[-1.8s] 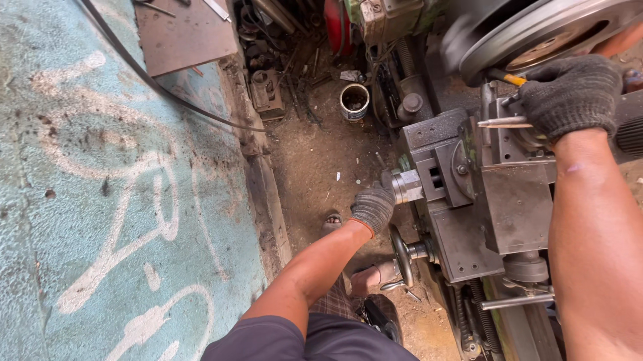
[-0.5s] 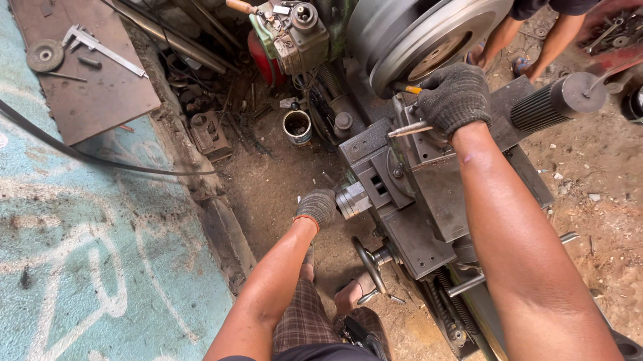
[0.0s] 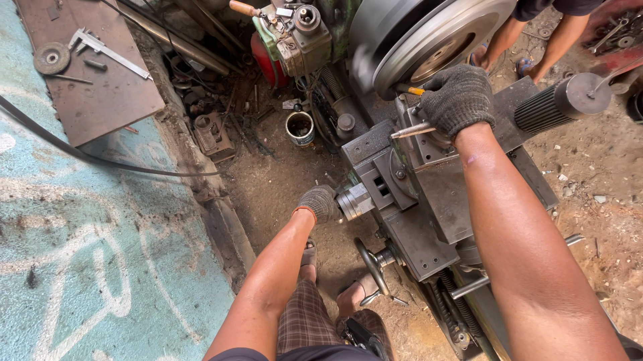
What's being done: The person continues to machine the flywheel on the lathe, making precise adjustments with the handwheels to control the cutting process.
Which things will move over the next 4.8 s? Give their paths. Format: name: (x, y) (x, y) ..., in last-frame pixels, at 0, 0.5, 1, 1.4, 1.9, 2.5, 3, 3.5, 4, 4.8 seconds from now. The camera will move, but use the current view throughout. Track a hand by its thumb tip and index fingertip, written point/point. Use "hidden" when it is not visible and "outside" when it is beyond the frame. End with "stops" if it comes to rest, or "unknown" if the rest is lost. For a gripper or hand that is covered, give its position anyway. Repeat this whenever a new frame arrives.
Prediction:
left hand: (338, 209)/(331, 207) (334, 210)/(329, 205) (334, 206)/(328, 202) (349, 226)/(340, 190) (346, 228)/(338, 189) (354, 235)/(336, 189) (356, 235)/(335, 186) (358, 234)/(335, 183) (356, 233)/(332, 186) (350, 231)/(333, 209)

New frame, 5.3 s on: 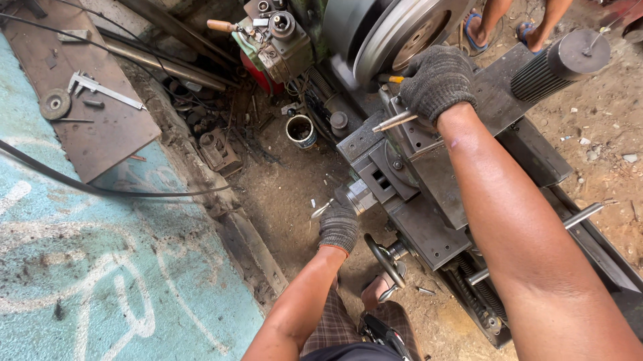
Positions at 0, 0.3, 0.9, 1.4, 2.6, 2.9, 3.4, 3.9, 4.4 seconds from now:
left hand: (346, 220)/(334, 192) (345, 199)/(339, 203) (340, 215)/(336, 193) (340, 206)/(339, 200) (342, 215)/(337, 209) (341, 212)/(340, 198) (350, 223)/(347, 193) (351, 226)/(346, 190) (351, 229)/(343, 189)
right hand: (389, 89)/(404, 87) (386, 89)/(405, 88) (398, 86)/(406, 89) (404, 91)/(409, 93) (401, 87)/(406, 86) (390, 82)/(410, 87) (399, 84)/(409, 84) stops

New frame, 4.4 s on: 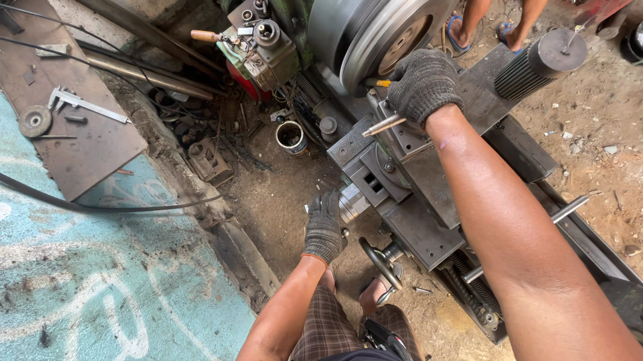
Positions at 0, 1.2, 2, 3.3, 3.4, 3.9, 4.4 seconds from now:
left hand: (345, 233)/(335, 193) (342, 237)/(337, 191) (338, 236)/(339, 193) (334, 222)/(331, 204) (336, 224)/(332, 204) (335, 218)/(330, 211) (337, 212)/(332, 210)
right hand: (390, 90)/(396, 89) (389, 89)/(395, 86) (398, 81)/(394, 80) (390, 83)/(390, 74) stops

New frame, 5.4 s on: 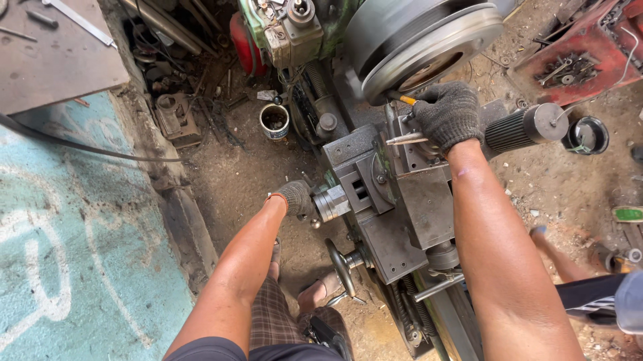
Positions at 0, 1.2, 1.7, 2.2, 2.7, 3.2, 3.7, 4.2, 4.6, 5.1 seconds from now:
left hand: (310, 214)/(301, 209) (317, 226)/(309, 188) (314, 228)/(306, 190) (321, 230)/(307, 188) (326, 232)/(308, 187) (330, 228)/(312, 190) (328, 232)/(312, 202) (328, 234)/(315, 211) (328, 234)/(315, 209) (316, 224)/(310, 199)

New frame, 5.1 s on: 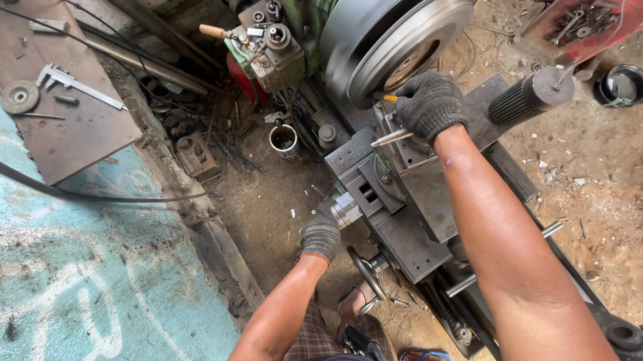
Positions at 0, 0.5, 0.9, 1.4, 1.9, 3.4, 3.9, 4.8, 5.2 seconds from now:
left hand: (330, 233)/(320, 210) (327, 226)/(321, 212) (331, 217)/(324, 214) (328, 218)/(321, 217) (323, 225)/(316, 222) (333, 236)/(326, 204) (330, 247)/(323, 204) (335, 253)/(321, 203) (335, 253)/(322, 202)

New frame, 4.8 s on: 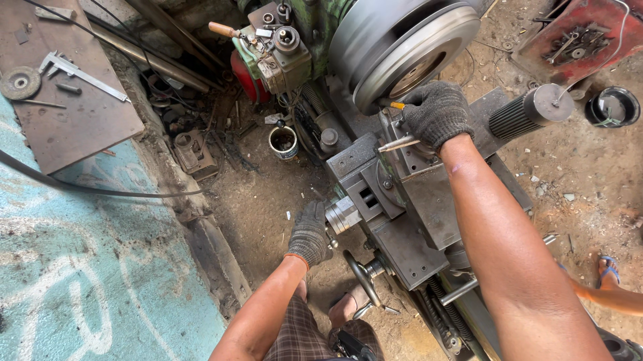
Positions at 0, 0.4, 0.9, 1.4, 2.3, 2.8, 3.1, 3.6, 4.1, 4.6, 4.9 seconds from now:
left hand: (333, 255)/(321, 204) (333, 255)/(322, 203) (332, 253)/(323, 204) (333, 252)/(326, 211) (326, 245)/(321, 211) (328, 233)/(323, 205) (329, 229)/(324, 205) (332, 226)/(327, 217) (330, 228)/(327, 220) (335, 231)/(331, 218) (329, 229)/(329, 216)
right hand: (405, 109)/(400, 102) (406, 109)/(402, 103) (407, 109)/(403, 102) (407, 109)/(403, 102) (403, 109)/(400, 106) (412, 112)/(415, 123) (409, 109)/(412, 120) (410, 113)/(416, 121) (402, 110)/(409, 115) (408, 109)/(407, 111) (404, 109)/(404, 110)

